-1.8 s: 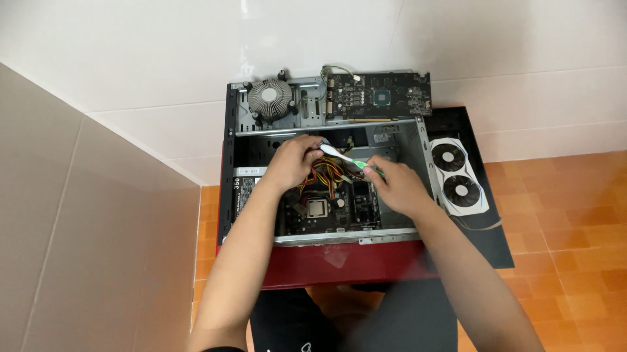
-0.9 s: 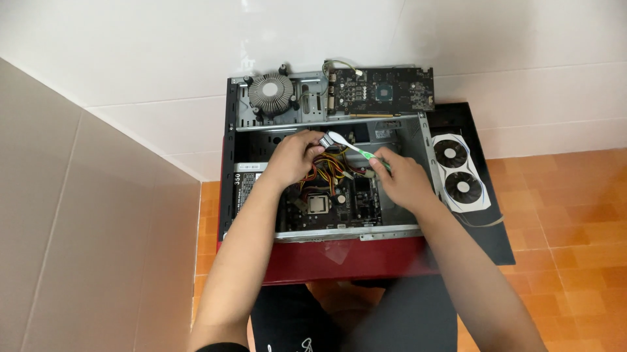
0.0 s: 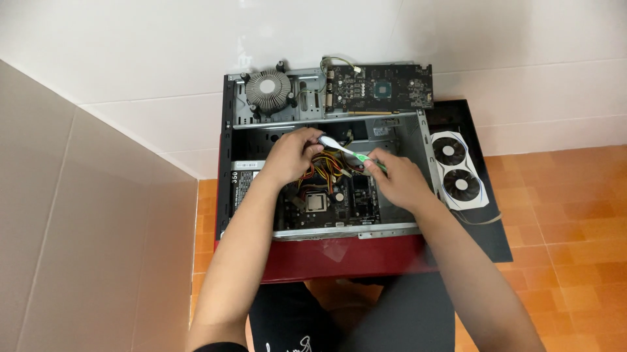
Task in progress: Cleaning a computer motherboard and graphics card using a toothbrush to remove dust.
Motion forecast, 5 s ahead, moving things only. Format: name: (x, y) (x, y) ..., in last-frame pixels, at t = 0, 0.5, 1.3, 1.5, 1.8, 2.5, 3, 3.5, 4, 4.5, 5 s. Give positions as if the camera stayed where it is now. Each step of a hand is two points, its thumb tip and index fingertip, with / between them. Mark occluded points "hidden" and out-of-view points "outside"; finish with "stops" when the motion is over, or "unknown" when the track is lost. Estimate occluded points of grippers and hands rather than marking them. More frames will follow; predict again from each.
left hand: (320, 147)/(323, 140) (319, 146)/(323, 140) (320, 147)/(320, 141) (321, 148)/(317, 143) (320, 150)/(315, 146) stops

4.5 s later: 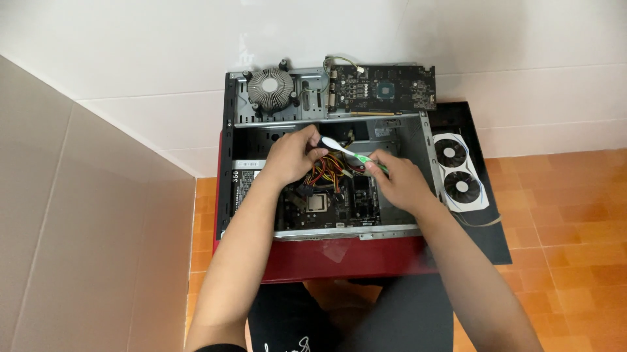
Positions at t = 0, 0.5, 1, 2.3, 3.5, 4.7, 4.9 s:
green and white toothbrush: (358, 156) (356, 157) (359, 154) (367, 143) (374, 151) (451, 136) (445, 128)
black graphics card circuit board: (382, 89) (382, 89) (382, 89) (382, 89) (383, 87) (397, 122) (393, 116)
left hand: (322, 153)/(315, 149) (323, 153)/(316, 149) (324, 151)/(321, 148) (333, 164)/(335, 156) (332, 99)/(318, 68) (352, 172)/(354, 169) (350, 172)/(346, 167)
right hand: (373, 164)/(371, 171) (374, 165)/(371, 169) (375, 163)/(372, 164) (378, 149)/(379, 161) (383, 162)/(384, 166) (391, 147)/(417, 149) (390, 147)/(414, 148)

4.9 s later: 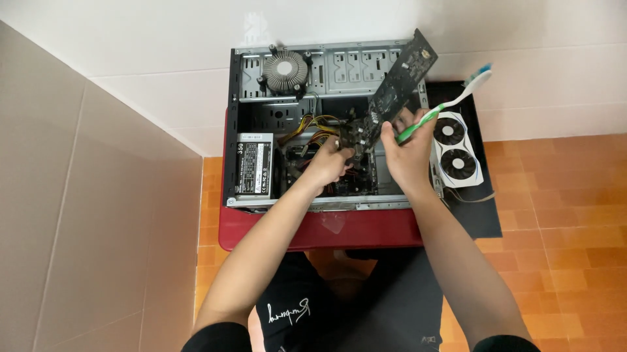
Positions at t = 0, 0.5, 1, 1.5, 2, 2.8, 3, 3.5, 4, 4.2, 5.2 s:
green and white toothbrush: (444, 106) (477, 107) (463, 119) (429, 128) (364, 134) (366, 126) (366, 123) (372, 120) (366, 125) stops
black graphics card circuit board: (394, 94) (416, 88) (418, 85) (370, 91) (348, 96) (343, 103) (341, 101) (339, 101) (340, 104) (340, 103) (340, 109)
left hand: (350, 150)/(346, 146) (315, 117)/(321, 132) (326, 101)/(324, 106) (301, 77)/(300, 80) (280, 81)/(279, 80) (286, 95)/(285, 87) (282, 93)/(281, 85) (277, 96)/(280, 86) (279, 94)/(284, 85) (280, 94)/(284, 86) (288, 94)/(287, 87)
right hand: (390, 125)/(412, 126) (420, 122)/(437, 121) (414, 116)/(437, 122) (395, 126)/(410, 128) (374, 133)/(379, 157) (374, 129)/(381, 149) (374, 128)/(381, 148) (376, 126)/(382, 147) (377, 125)/(377, 147) stops

